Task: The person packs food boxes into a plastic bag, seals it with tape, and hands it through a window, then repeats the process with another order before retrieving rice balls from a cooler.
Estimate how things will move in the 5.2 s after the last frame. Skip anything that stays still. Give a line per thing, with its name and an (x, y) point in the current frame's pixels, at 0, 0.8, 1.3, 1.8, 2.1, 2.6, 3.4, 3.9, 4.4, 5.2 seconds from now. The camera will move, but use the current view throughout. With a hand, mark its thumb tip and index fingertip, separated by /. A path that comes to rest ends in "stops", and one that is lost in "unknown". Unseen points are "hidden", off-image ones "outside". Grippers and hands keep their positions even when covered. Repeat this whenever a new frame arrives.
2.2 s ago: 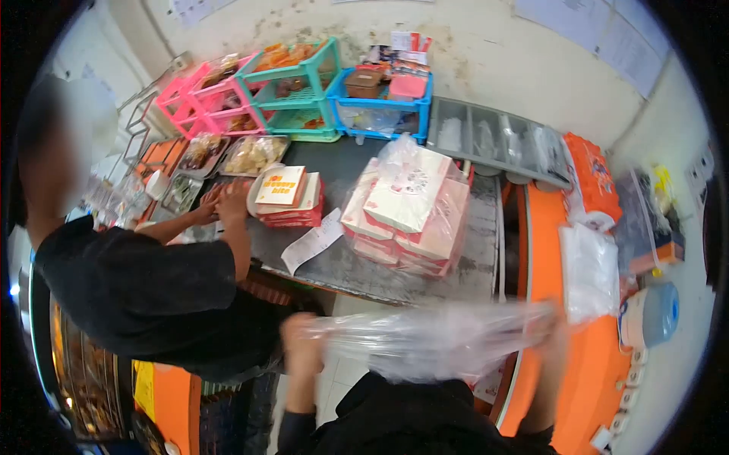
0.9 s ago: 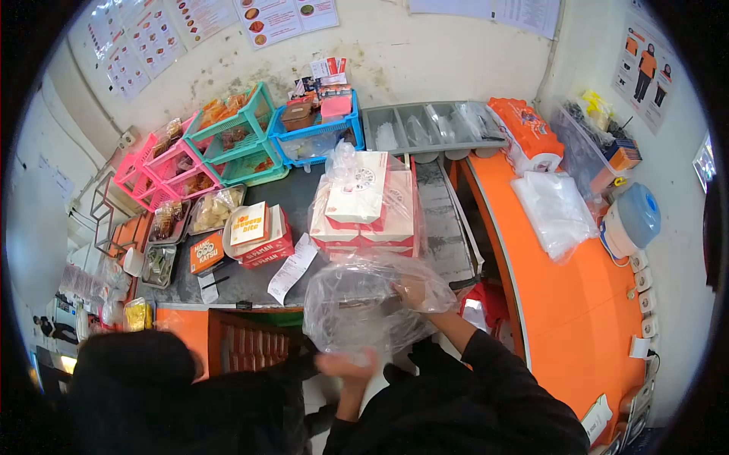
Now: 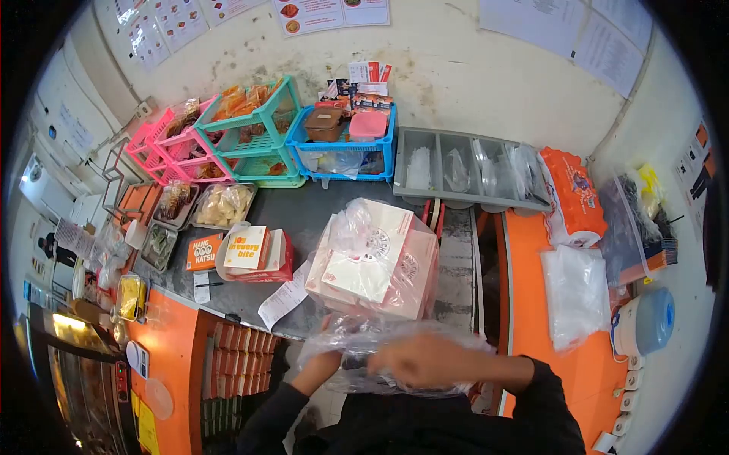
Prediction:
clear plastic carrier bag: (393, 353) (363, 352) (298, 293) (314, 320) (305, 300) (317, 294) (381, 284) (384, 280) (396, 271) (410, 305)
wrapped bundle of red and white food boxes: (374, 259) (350, 267) (313, 269) (341, 296) (352, 295) (341, 313) stops
left hand: (345, 343)/(355, 330) (314, 356)/(304, 341) (317, 292)/(304, 262) (303, 339)/(314, 297) (309, 331)/(294, 284) (263, 286)/(262, 263) (351, 262)/(352, 259) (376, 262)/(370, 262) (383, 256)/(400, 249) (387, 278)/(393, 273)
right hand: (389, 364)/(385, 351) (334, 223)/(338, 210) (254, 134)/(310, 123) (331, 226)/(351, 230) (330, 249)/(350, 257) (388, 285)/(394, 270) (407, 303)/(408, 307) (393, 298)/(393, 300) (398, 292)/(411, 288) (415, 348)/(420, 348)

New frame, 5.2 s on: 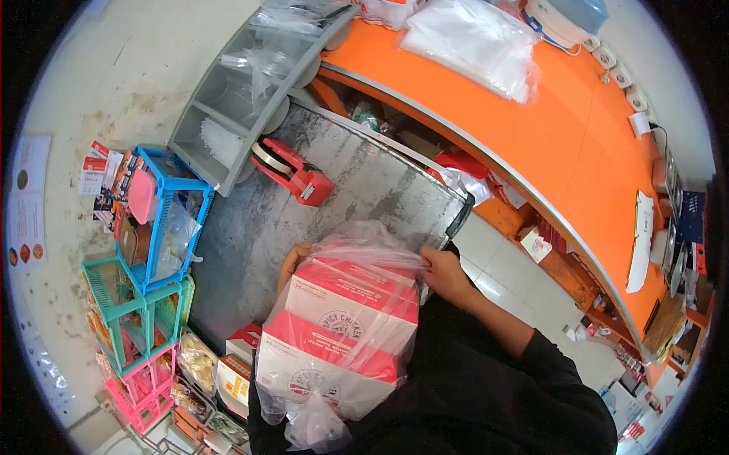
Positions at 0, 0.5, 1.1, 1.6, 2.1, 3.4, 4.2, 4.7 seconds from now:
clear plastic carrier bag: (362, 250) (358, 281) (335, 346) (323, 356) (334, 373) outside (333, 378) (366, 308)
wrapped bundle of red and white food boxes: (339, 336) (339, 336) (339, 336) (339, 336) (339, 336) outside (324, 378) (353, 316)
left hand: (316, 265)/(314, 253) (285, 354)/(285, 343) (313, 381)/(310, 380) (280, 373)/(269, 369) (341, 415)/(323, 410) outside (374, 397)/(348, 394) (387, 344)/(378, 342)
right hand: (418, 269)/(421, 263) (429, 306)/(431, 282) (365, 264)/(359, 250) (337, 253)/(332, 246) (427, 299)/(399, 275) outside (281, 251)/(280, 240) (314, 222)/(315, 210)

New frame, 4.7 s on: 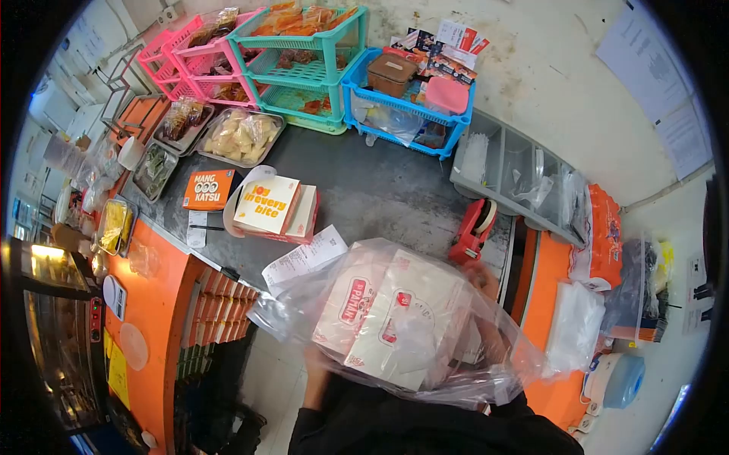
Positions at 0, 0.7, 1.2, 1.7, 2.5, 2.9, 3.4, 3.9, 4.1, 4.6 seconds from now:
long white paper receipt: (304, 259) (308, 247) (229, 275) (245, 399) (375, 358) (365, 333) (384, 296) (383, 299) (388, 300) (366, 317)
left hand: (332, 342)/(326, 333) (261, 251)/(271, 244) (201, 296)/(194, 286) (263, 432)/(210, 446) (388, 343)/(395, 298) (373, 303)/(377, 261) (386, 338)/(411, 291) (399, 328)/(414, 282) (396, 334)/(403, 295) (368, 398)/(369, 377)
right hand: (467, 270)/(466, 265) (466, 269)/(465, 271) (517, 305)/(545, 224) outside/(265, 140) (410, 258)/(421, 180) (431, 302)/(424, 246) (421, 256)/(420, 259) (409, 274)/(423, 277) (438, 256)/(441, 261) (472, 257)/(468, 253)

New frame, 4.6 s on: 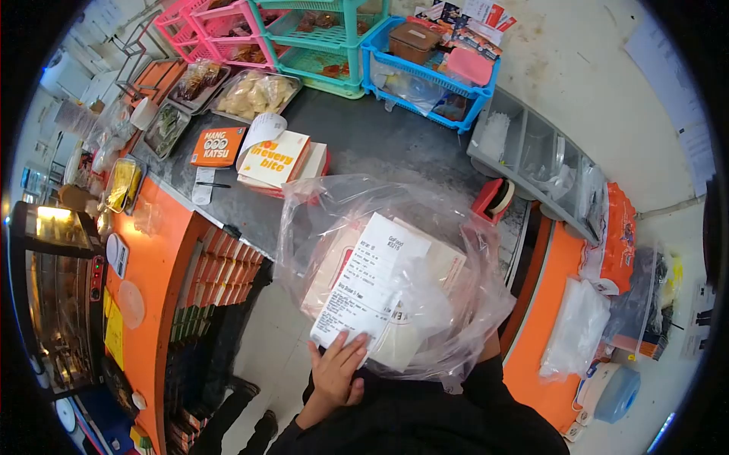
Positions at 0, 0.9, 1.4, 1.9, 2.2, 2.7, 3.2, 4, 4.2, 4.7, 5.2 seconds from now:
clear plastic carrier bag: (393, 279) (388, 276) (374, 308) (374, 308) (376, 307) (374, 321) (493, 433) outside outside outside outside
wrapped bundle of red and white food boxes: (385, 290) (385, 290) (385, 290) (385, 290) (385, 290) (373, 314) (486, 422) outside outside stops
long white paper receipt: (364, 282) (365, 302) (370, 296) (374, 290) (365, 299) (338, 335) outside outside outside hidden hidden
clear plastic carrier bag: hidden hidden hidden hidden hidden hidden hidden hidden hidden (568, 325) (632, 343)
left hand: (356, 372)/(360, 348) (342, 353)/(353, 356) (350, 347)/(361, 348) (351, 344)/(362, 345) (322, 334)/(322, 332) (234, 276)/(254, 271) unknown
right hand: (483, 235)/(479, 231) (365, 376)/(358, 376) (323, 368)/(322, 365) (364, 332)/(360, 336) (335, 378)/(350, 381) (496, 420)/(485, 403) unknown

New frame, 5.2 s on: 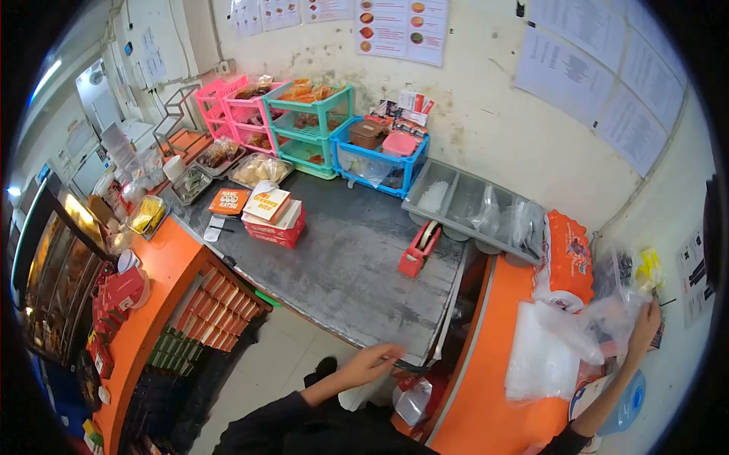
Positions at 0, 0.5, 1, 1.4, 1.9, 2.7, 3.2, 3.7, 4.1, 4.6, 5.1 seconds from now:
clear plastic carrier bag: (598, 324) (307, 325) (351, 288) (365, 293) (347, 300) (357, 286) (355, 311) (364, 308) (368, 295) stops
small clear plastic wrapper: hidden hidden hidden hidden hidden (466, 201) (466, 201) (476, 213) (407, 254) hidden hidden
left hand: (394, 363)/(401, 350) (262, 303)/(291, 304) (279, 228)/(318, 247) (328, 284)/(327, 284) (293, 247)/(291, 236) (329, 295)/(326, 285) (331, 312)/(337, 283) (344, 310)/(352, 286) (373, 275)/(382, 268) (353, 308)/(358, 291) (468, 353)/(485, 353)
right hand: (634, 309)/(642, 302) (294, 305)/(309, 310) (405, 306)/(392, 302) (395, 317)/(412, 319) (401, 314)/(403, 318) (331, 296)/(343, 279) (372, 316)/(378, 309) (482, 217)/(491, 215) (397, 276)/(413, 266) (491, 333)/(497, 326) unknown

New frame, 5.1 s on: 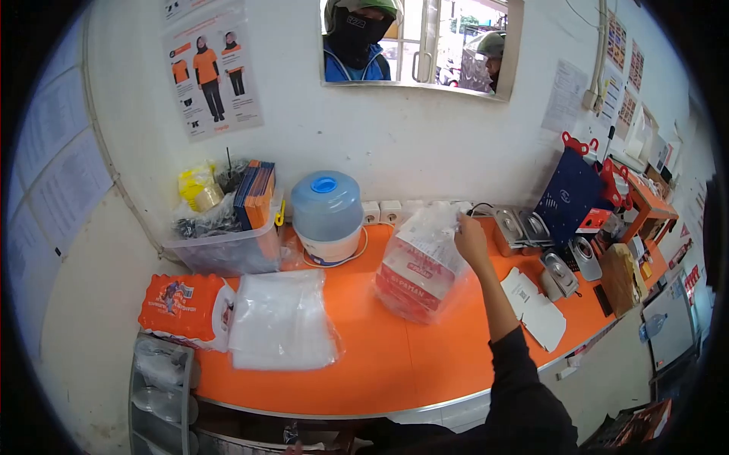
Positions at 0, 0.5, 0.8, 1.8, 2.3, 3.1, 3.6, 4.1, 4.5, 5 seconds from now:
clear plastic carrier bag: (421, 264) (444, 235) (451, 54) (382, 40) (304, 57) (304, 57) hidden hidden hidden hidden
wrapped bundle of red and white food boxes: (417, 273) (440, 253) (448, 64) (381, 46) (300, 61) (300, 61) hidden hidden hidden hidden
long white paper receipt: (433, 237) (451, 192) hidden hidden hidden hidden hidden hidden hidden hidden
yellow pack of disposable gloves: (197, 182) (197, 182) (197, 182) (197, 182) (203, 197) (217, 230) (327, 371) (343, 405) outside outside
left hand: outside/(300, 448) (467, 320)/(434, 300) (449, 129)/(391, 107) (364, 313)/(366, 299) unknown
right hand: (457, 225)/(461, 217) (485, 127)/(481, 111) outside (336, 74)/(333, 51) unknown

